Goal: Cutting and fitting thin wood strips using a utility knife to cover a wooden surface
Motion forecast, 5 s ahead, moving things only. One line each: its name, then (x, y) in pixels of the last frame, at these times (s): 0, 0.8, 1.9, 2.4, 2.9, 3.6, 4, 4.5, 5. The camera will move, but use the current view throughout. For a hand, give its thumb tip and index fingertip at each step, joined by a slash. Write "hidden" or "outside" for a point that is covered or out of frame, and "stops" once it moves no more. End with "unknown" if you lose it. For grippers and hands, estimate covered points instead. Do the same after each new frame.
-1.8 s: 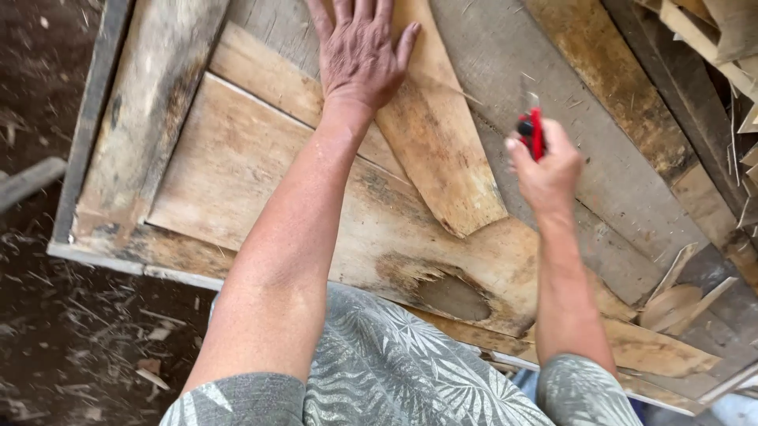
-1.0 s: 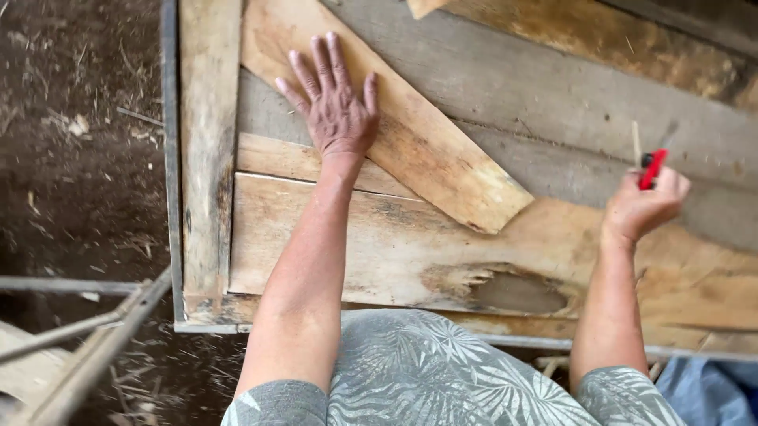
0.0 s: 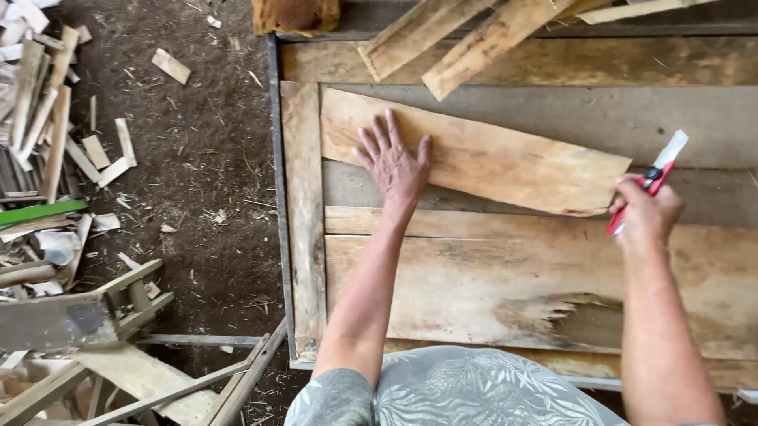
red utility knife: (650, 181) (654, 101) (646, 108) (627, 114) (695, 160) (635, 221) (655, 205) (682, 117) (667, 109)
short tan wood veneer strip: (471, 154) (465, 118) (463, 124) (461, 120) (479, 139) (494, 177) (488, 173) (502, 157) (484, 124)
left hand: (426, 134)/(385, 110) (428, 151)/(388, 100) (398, 121)/(366, 83) (418, 151)/(377, 88) (415, 137)/(383, 91) (423, 180)/(434, 175) (421, 186)/(417, 179) (406, 156)/(396, 113) (431, 155)/(410, 109)
right hand: (618, 180)/(623, 179) (618, 106)/(631, 106) (618, 113)/(625, 107) (619, 115)/(629, 102) (657, 158)/(661, 159) (634, 209)/(628, 197) (644, 199)/(648, 197) (644, 135)/(655, 127) (633, 119)/(640, 118)

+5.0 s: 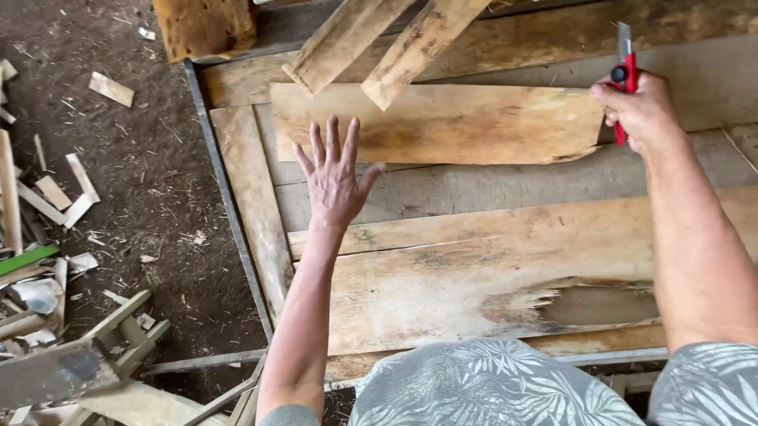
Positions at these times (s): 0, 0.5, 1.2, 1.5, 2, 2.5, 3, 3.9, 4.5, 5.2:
red utility knife: (625, 78) (634, 108) (589, 236) (557, 227) (565, 209) (576, 206) (608, 194) (649, 102) (658, 120) (623, 62)
short tan wood veneer strip: (436, 123) (435, 139) (448, 196) (437, 195) (437, 182) (433, 182) (436, 179) (451, 138) (483, 163) (441, 125)
left hand: (384, 167)/(353, 121) (396, 166)/(361, 105) (390, 217)/(403, 213) (390, 223)/(394, 221) (384, 219)/(387, 211) (381, 220)/(384, 212) (387, 214)/(377, 208) (352, 163)/(317, 126) (415, 214)/(385, 168) (352, 138)/(314, 108)
right hand: (592, 93)/(599, 91) (602, 131)/(602, 125) (578, 214)/(580, 207) (583, 221)/(557, 212) (593, 211)/(560, 193) (599, 213)/(570, 193) (604, 195)/(589, 184) (614, 118)/(620, 106) (630, 135)/(633, 123) (585, 79)/(597, 76)

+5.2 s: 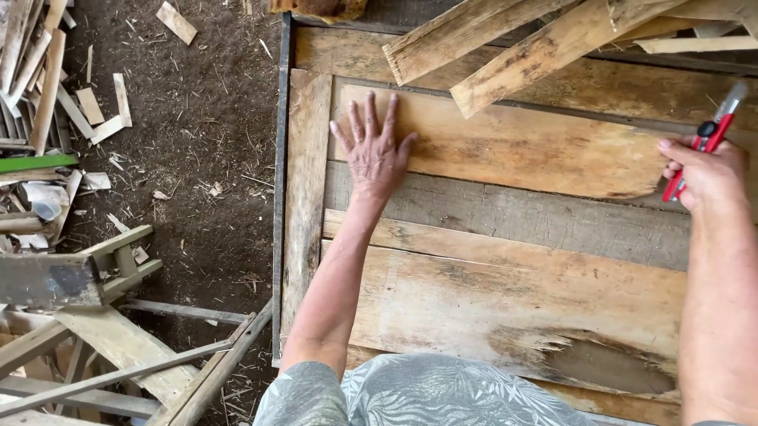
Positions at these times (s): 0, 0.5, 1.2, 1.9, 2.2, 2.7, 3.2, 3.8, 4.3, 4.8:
red utility knife: (707, 137) (652, 169) (653, 171) (683, 207) (588, 327) (501, 343) (507, 352) (530, 417) (551, 395) (600, 392)
short tan wood veneer strip: (503, 147) (474, 136) (474, 134) (492, 139) (479, 138) stops
left hand: (420, 133)/(395, 93) (402, 121)/(376, 84) (404, 119)/(376, 85) (413, 135)/(365, 93) (416, 235)/(386, 197) (402, 350)/(381, 311) (394, 353)/(384, 320) (369, 403)/(370, 396) unknown
right hand: (661, 143)/(675, 143) (630, 169)/(655, 160) (635, 170)/(660, 152) (645, 208)/(659, 201) (562, 332)/(568, 321) (491, 353)/(500, 343) (496, 358)/(501, 356) (519, 419)/(516, 405) (538, 395)/(541, 386) (589, 396)/(584, 380)

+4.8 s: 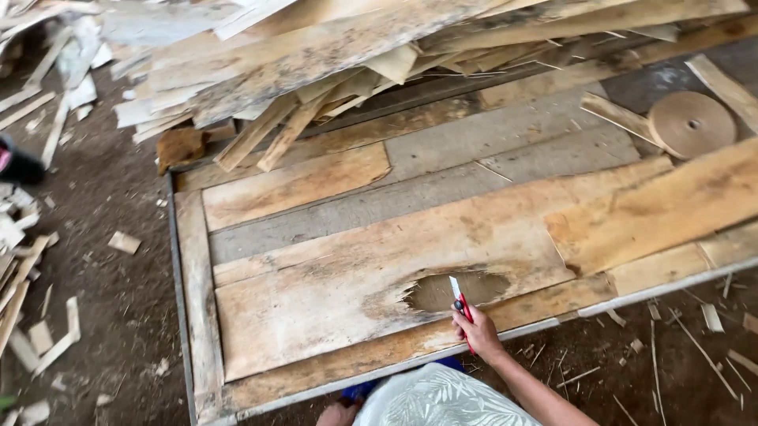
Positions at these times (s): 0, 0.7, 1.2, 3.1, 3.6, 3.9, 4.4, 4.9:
red utility knife: (462, 308) (461, 304) (464, 305) (583, 286) (578, 281) (572, 282) (602, 277) (546, 331)
long golden wood veneer strip: (675, 204) (675, 204) (675, 204) (675, 204) (675, 204) (711, 198) outside (640, 191)
left hand: (363, 397)/(348, 411) (366, 400)/(363, 399) (361, 413)/(361, 416) unknown
right hand: (454, 314)/(450, 308) (455, 308)/(452, 305) (455, 306)/(452, 303) (569, 279)/(578, 283) (565, 270)/(574, 274) (567, 266)/(579, 273) (591, 257)/(600, 267) (542, 311)/(547, 313)

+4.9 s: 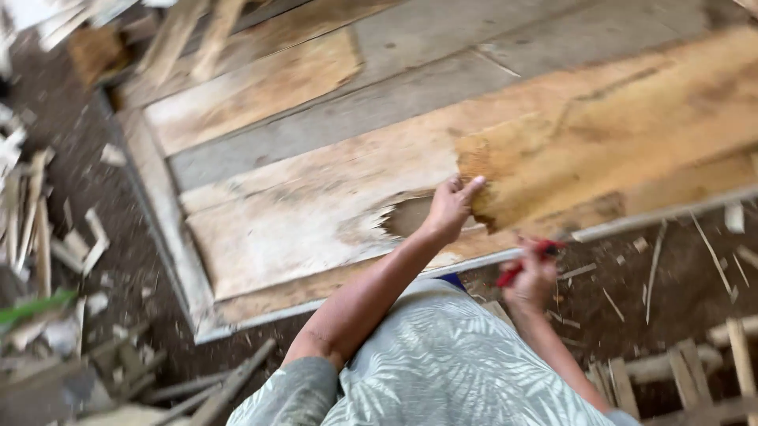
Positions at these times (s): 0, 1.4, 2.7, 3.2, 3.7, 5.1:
red utility knife: (529, 260) (439, 179) (410, 164) (447, 186) (695, 91) hidden
long golden wood veneer strip: (663, 130) (393, 126) (385, 122) (432, 131) (640, 37) outside
left hand: (492, 170)/(485, 183) (203, 181)/(207, 182) (189, 165)/(192, 170) unknown
right hand: (529, 239)/(535, 241) (423, 169)/(433, 172) (389, 157)/(406, 160) (424, 178)/(439, 185) (649, 93)/(665, 96) outside

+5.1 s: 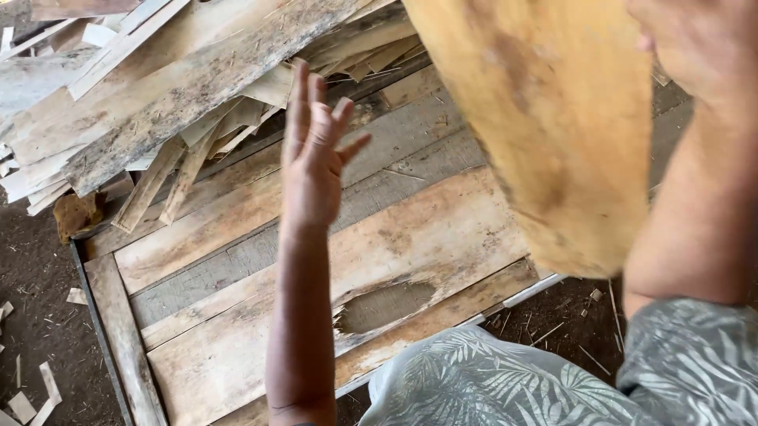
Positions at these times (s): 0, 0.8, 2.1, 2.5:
red utility knife: hidden (541, 217) (629, 227) outside
long golden wood veneer strip: (551, 83) (516, 177) (535, 201) (662, 132)
left hand: (322, 104)/(297, 61) (293, 214)/(303, 214) unknown
right hand: (648, 4)/outside (559, 199)/(542, 190) (608, 213)/(621, 215) outside

